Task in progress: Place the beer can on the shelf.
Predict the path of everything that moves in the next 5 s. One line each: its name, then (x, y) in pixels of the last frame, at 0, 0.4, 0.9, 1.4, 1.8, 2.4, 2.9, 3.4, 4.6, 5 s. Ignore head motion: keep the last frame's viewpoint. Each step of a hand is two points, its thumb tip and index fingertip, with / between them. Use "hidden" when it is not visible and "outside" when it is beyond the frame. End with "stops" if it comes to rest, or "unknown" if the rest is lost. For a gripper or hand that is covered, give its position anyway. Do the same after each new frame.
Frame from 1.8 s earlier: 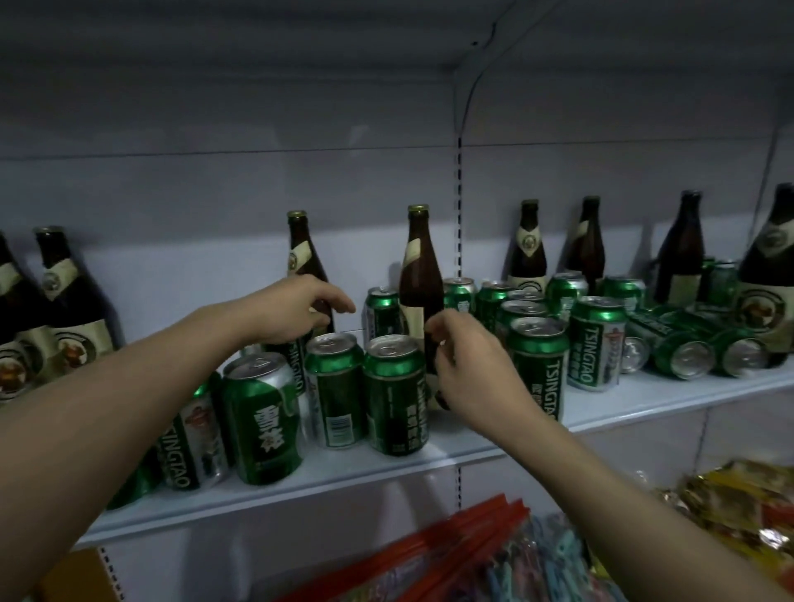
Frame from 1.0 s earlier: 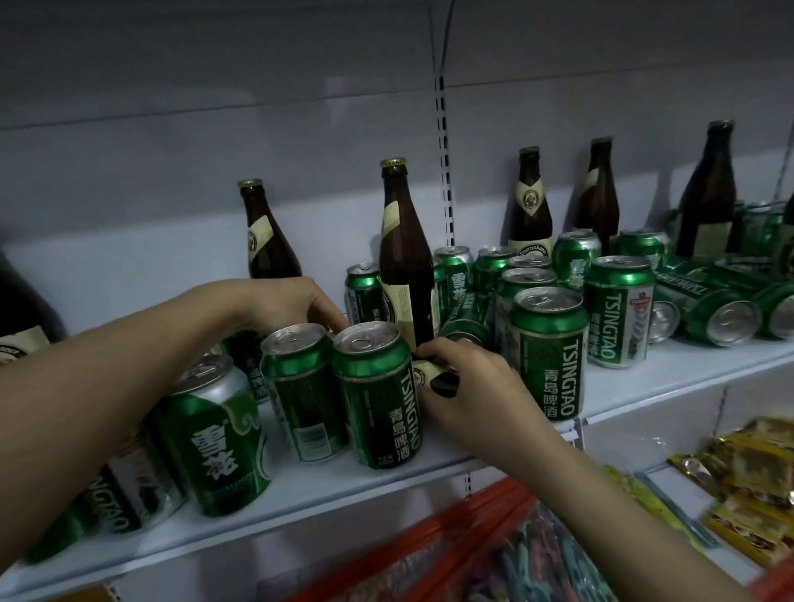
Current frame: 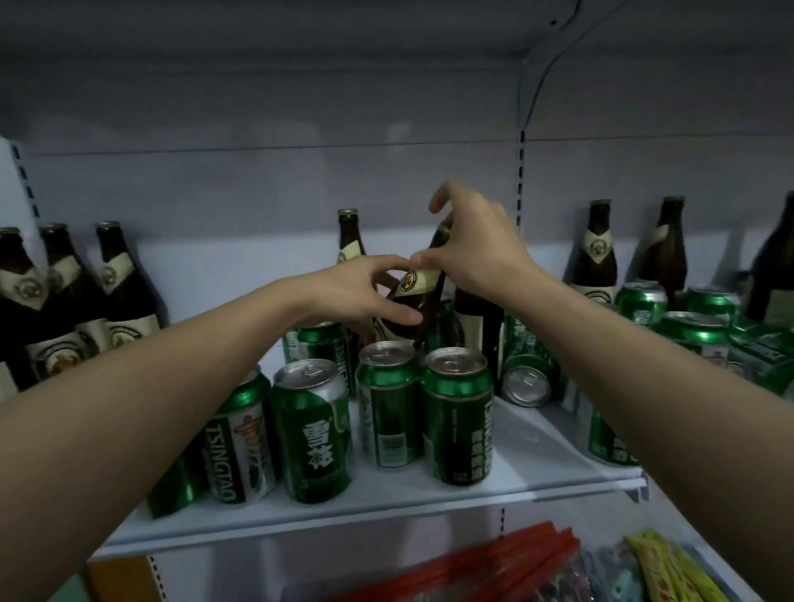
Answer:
brown beer bottle with cream label: (407, 304) (331, 301) (215, 202) outside outside outside outside outside outside outside
brown beer bottle with cream label: (351, 248) (351, 248) (351, 248) (351, 248) (351, 248) (351, 248) (351, 248) (351, 248) (351, 248) (342, 299)
left hand: (422, 314)/(423, 265) (393, 297)/(381, 263) (330, 174)/(315, 170) (164, 144)/(129, 125) (93, 251)/(52, 224) (78, 335)/(56, 304) (116, 397)/(96, 354) (116, 401)/(75, 353) (256, 256)/(271, 244) (351, 269)/(335, 251)
right hand: (405, 257)/(430, 209) (356, 237)/(373, 200) (322, 206)/(355, 187) (127, 221)/(180, 199) (54, 326)/(88, 307) (84, 358)/(105, 343) (131, 356)/(128, 357) (128, 359)/(127, 372) (311, 241)/(315, 252) (339, 293)/(352, 290)

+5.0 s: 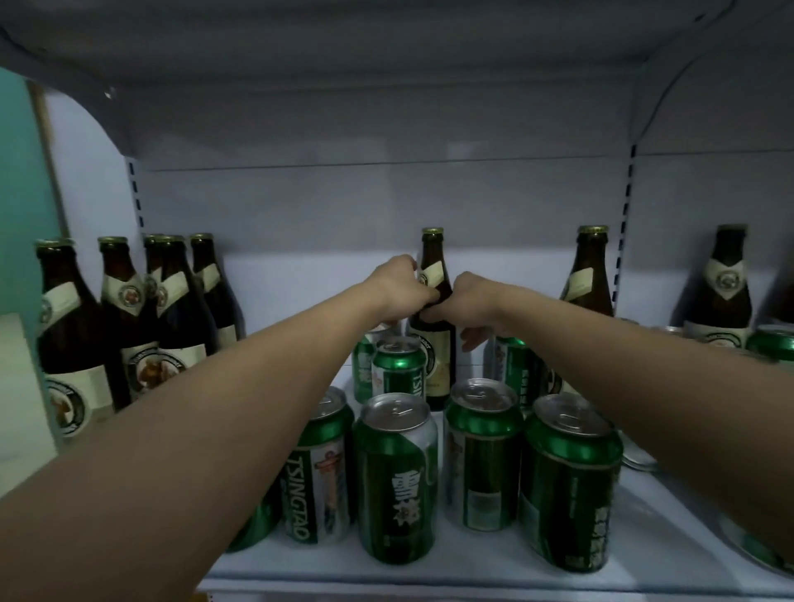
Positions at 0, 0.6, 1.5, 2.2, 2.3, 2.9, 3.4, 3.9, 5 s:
brown beer bottle with cream label: (432, 325) (437, 321) (342, 187) (166, 277) (159, 303) (132, 355) (127, 360) (136, 364) (136, 353)
left hand: (438, 293)/(419, 272) (450, 292)/(433, 275) (351, 119)/(333, 101) (193, 218)/(172, 180) (170, 243)/(151, 210) (147, 416)/(144, 369) (152, 423)/(117, 372) (153, 426)/(106, 395) (460, 275)/(453, 278)
right hand: (424, 317)/(437, 315) (435, 323)/(449, 300) (382, 141)/(388, 127) (160, 141)/(171, 142) (152, 172)/(161, 174) (111, 254)/(127, 262) (97, 272)/(128, 257) (104, 354)/(164, 297) (500, 233)/(501, 257)

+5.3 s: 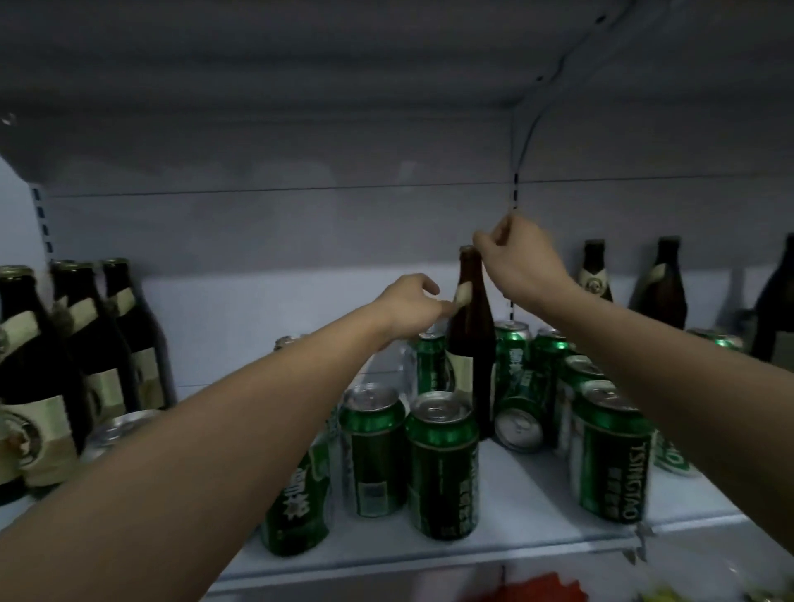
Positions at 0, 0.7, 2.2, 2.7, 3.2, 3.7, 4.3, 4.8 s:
brown beer bottle with cream label: (471, 345) (476, 339) (180, 289) (184, 329) (178, 341) stops
left hand: (457, 302)/(437, 289) (481, 339)/(459, 314) (190, 317)/(144, 281) (168, 352)/(175, 338) (178, 344)/(162, 363) (185, 325)/(189, 349) (242, 269)/(240, 295) (368, 309)/(364, 323)
right hand: (476, 229)/(491, 244) (469, 273)/(474, 276) (155, 224)/(173, 213) (157, 281)/(173, 270) (161, 297)/(174, 285) (176, 290)/(203, 288) (223, 234)/(246, 266) (392, 290)/(408, 320)

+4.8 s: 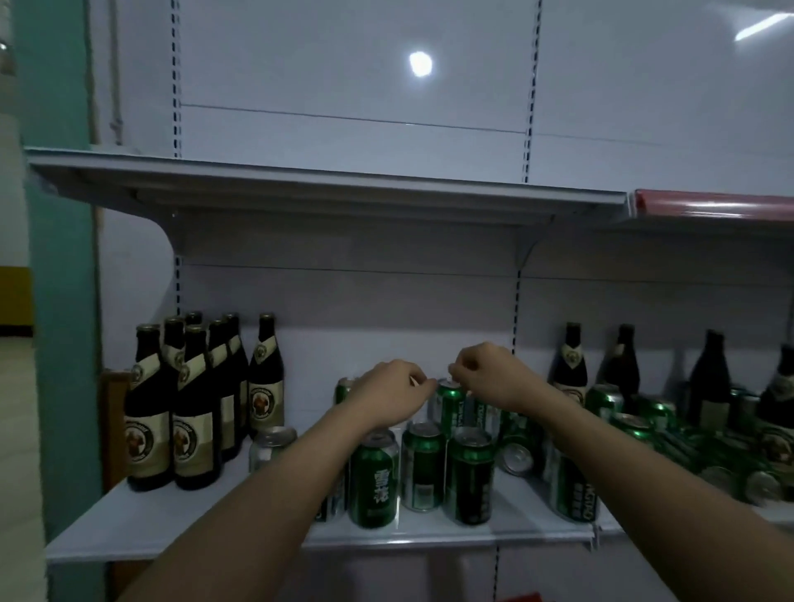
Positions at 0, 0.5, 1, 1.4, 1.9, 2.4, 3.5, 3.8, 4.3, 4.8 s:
green Tsingtao beer can: (517, 448) (517, 448) (517, 448) (517, 448) (517, 448) (519, 434) (526, 392) (518, 382) (513, 402) (515, 406)
left hand: (438, 375)/(428, 382) (431, 415)/(422, 418) (450, 397)/(432, 408) (490, 381)/(477, 389) (534, 420)/(528, 401) (538, 445)/(527, 412) (532, 402)/(517, 374) (519, 363)/(507, 348) (519, 370)/(509, 355) (517, 393)/(502, 368)
right hand: (450, 364)/(460, 383) (429, 424)/(434, 416) (440, 446)/(445, 410) (498, 388)/(496, 388) (555, 375)/(552, 381) (516, 412)/(532, 412) (533, 368)/(524, 377) (547, 379)/(527, 379) (517, 391)/(507, 376) (524, 395)/(512, 388)

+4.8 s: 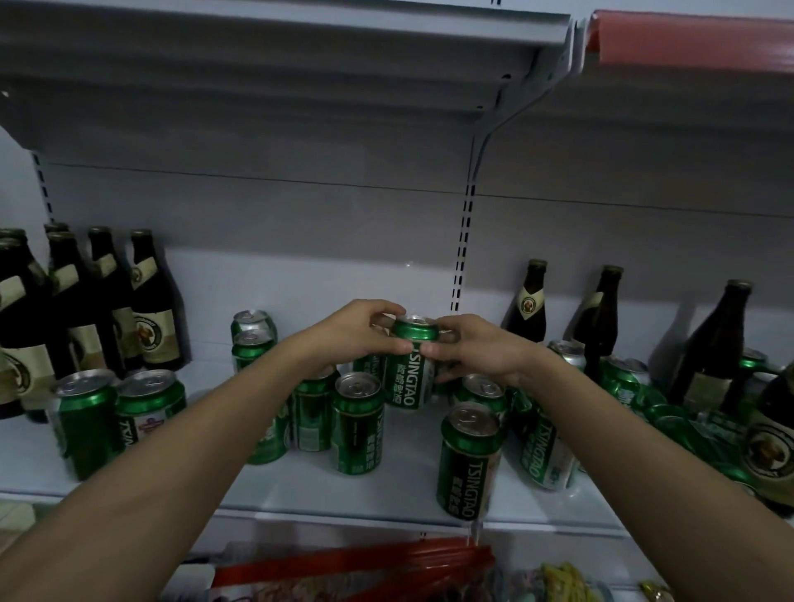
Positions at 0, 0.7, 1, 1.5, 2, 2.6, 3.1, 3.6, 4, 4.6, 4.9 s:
green Tsingtao beer can: (411, 362) (404, 402) (407, 410) stops
brown beer bottle with cream label: (527, 310) (527, 310) (527, 310) (527, 310) (526, 323) (530, 307) (511, 259) (425, 257) (317, 256) (140, 248) (121, 289)
left hand: (409, 348)/(407, 314) (410, 394)/(412, 366) (438, 336)/(425, 321) (512, 306)/(503, 297) (542, 305)/(527, 289) (538, 280)/(529, 265) (503, 213)/(489, 205) (443, 219)/(405, 200) (331, 217)/(294, 179) (163, 229)/(140, 169) (134, 272)/(114, 236)
right hand: (419, 352)/(414, 339) (417, 384)/(406, 368) (451, 312)/(450, 327) (562, 307)/(558, 318) (525, 323)/(538, 309) (532, 300)/(541, 280) (515, 272)/(526, 248) (437, 264)/(438, 253) (321, 263)/(335, 253) (136, 128)/(154, 125) (106, 194)/(125, 196)

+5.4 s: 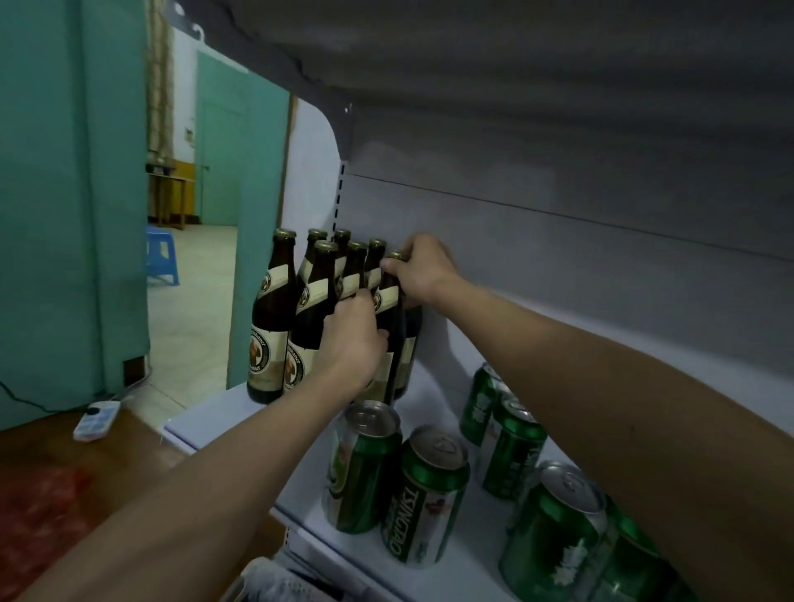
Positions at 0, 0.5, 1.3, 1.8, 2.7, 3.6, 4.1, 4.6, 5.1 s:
left hand: (382, 327)/(372, 307) (384, 332)/(373, 309) (545, 324)/(509, 320) outside/(792, 410) outside outside outside outside outside
right hand: (383, 257)/(401, 265) (385, 280)/(399, 270) (548, 319)/(563, 346) outside outside outside outside outside outside

